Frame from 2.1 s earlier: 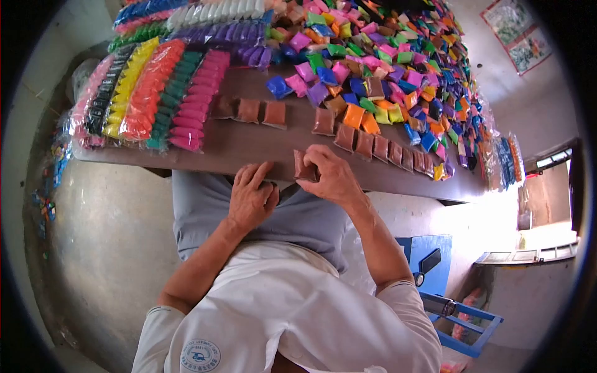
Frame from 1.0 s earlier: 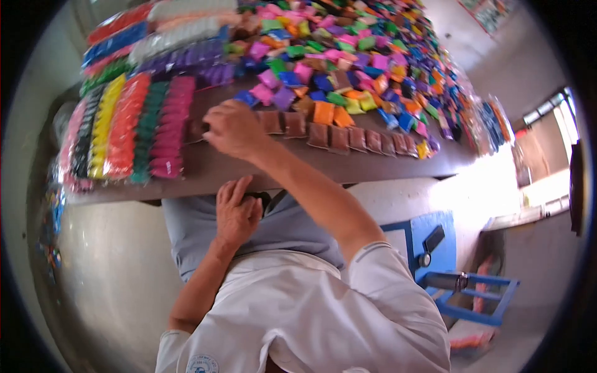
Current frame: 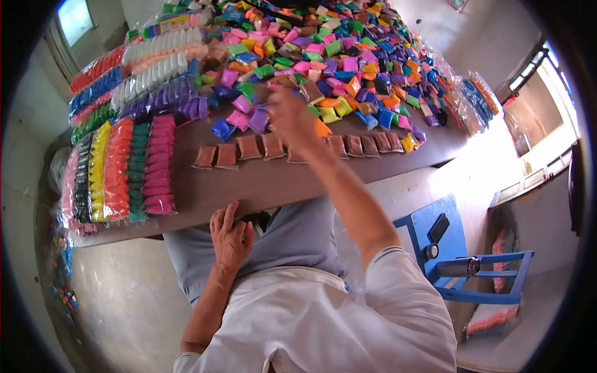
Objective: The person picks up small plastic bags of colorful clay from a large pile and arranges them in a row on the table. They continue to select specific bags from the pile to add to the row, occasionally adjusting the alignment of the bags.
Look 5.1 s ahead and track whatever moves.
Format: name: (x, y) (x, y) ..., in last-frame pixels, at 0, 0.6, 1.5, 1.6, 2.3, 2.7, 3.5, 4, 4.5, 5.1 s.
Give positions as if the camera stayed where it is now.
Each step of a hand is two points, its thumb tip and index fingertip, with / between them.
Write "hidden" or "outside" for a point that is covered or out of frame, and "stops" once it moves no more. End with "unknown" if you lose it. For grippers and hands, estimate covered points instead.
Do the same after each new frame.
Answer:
reddish-brown clay bag: (312, 92) (312, 92) (332, 111) (349, 103) (346, 103) (291, 168) (276, 188) (254, 189) (219, 189) (186, 160)
right hand: (270, 110)/(271, 103) (329, 85)/(332, 80) (326, 115)/(325, 110) (346, 103)/(345, 105) (345, 108)/(347, 115) (292, 177)/(299, 167) (283, 194)/(285, 183) (265, 203)/(259, 186) (230, 198)/(221, 191) (184, 156)/(186, 151)

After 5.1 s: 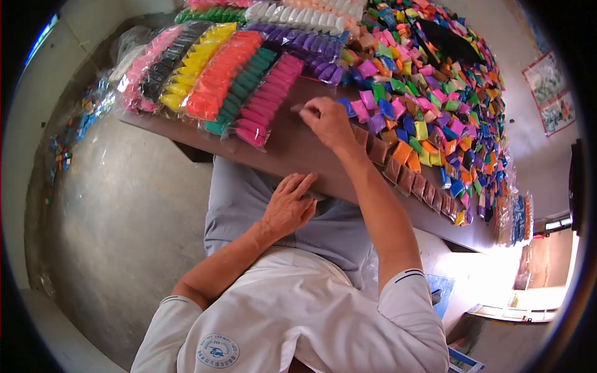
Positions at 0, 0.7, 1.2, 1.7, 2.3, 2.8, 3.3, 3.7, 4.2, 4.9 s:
reddish-brown clay bag: (302, 111) (293, 118) stops
left hand: (312, 203)/(304, 204) (313, 205)/(304, 206) (313, 205)/(306, 204) (313, 205)/(306, 204) (314, 203)/(307, 201) (319, 199)/(311, 202) (362, 189)/(360, 190) (365, 185)/(362, 188) (366, 186)/(362, 190) (379, 198)/(371, 202)
right hand: (308, 108)/(311, 104) (294, 124)/(297, 104) (295, 125)/(299, 105) (304, 128)/(309, 109) (398, 221)/(403, 217) (394, 218)/(403, 213) (394, 218)/(402, 213) (430, 226)/(435, 225) (424, 216)/(428, 218) (423, 216)/(428, 218)

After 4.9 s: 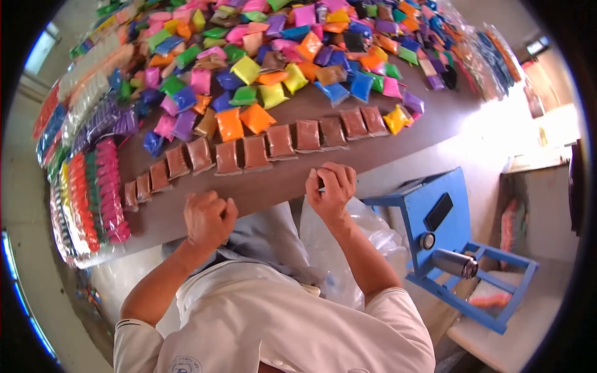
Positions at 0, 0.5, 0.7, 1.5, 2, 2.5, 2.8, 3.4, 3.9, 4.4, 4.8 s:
tan clay bag: hidden hidden hidden (134, 50) (131, 54) (146, 40) (165, 30) (179, 44) (175, 49) stops
reddish-brown clay bag: hidden hidden hidden outside outside outside outside outside outside outside (304, 20)
left hand: (233, 202)/(224, 215) (297, 222)/(283, 223) (297, 225)/(284, 226) (285, 231)/(277, 227) (261, 219)/(256, 217) (282, 226)/(273, 223) (290, 225)/(281, 225) (291, 220)/(284, 221) (293, 225)/(285, 223) (284, 224)/(276, 224) (287, 225)/(277, 222)
right hand: (315, 171)/(318, 173) (334, 155)/(340, 154) (336, 155)/(339, 154) (273, 78)/(279, 89) (130, 62)/(132, 54) (144, 36)/(150, 33) (168, 22)/(175, 24) (190, 30)/(191, 25) outside outside (309, 21)/(306, 18)

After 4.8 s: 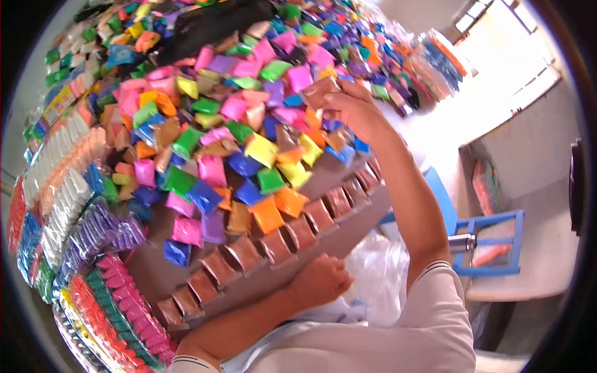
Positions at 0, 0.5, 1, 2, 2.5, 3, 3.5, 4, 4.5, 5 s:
reddish-brown clay bag: (321, 92) (376, 219) (352, 232) (352, 234) (352, 234) (352, 234) (352, 230) (372, 209) (362, 189) (335, 197)
dark brown clay bag: (354, 191) (354, 191) (354, 191) (351, 188) (317, 112) (265, 127) stops
right hand: (328, 94)/(319, 88) (380, 217)/(374, 211) (356, 229)/(355, 226) (365, 205)/(365, 205) (345, 134)/(346, 130) (358, 253)/(367, 237) (350, 241)/(369, 223) (370, 219)/(379, 207) (357, 192)/(360, 180) (335, 202)/(333, 187)

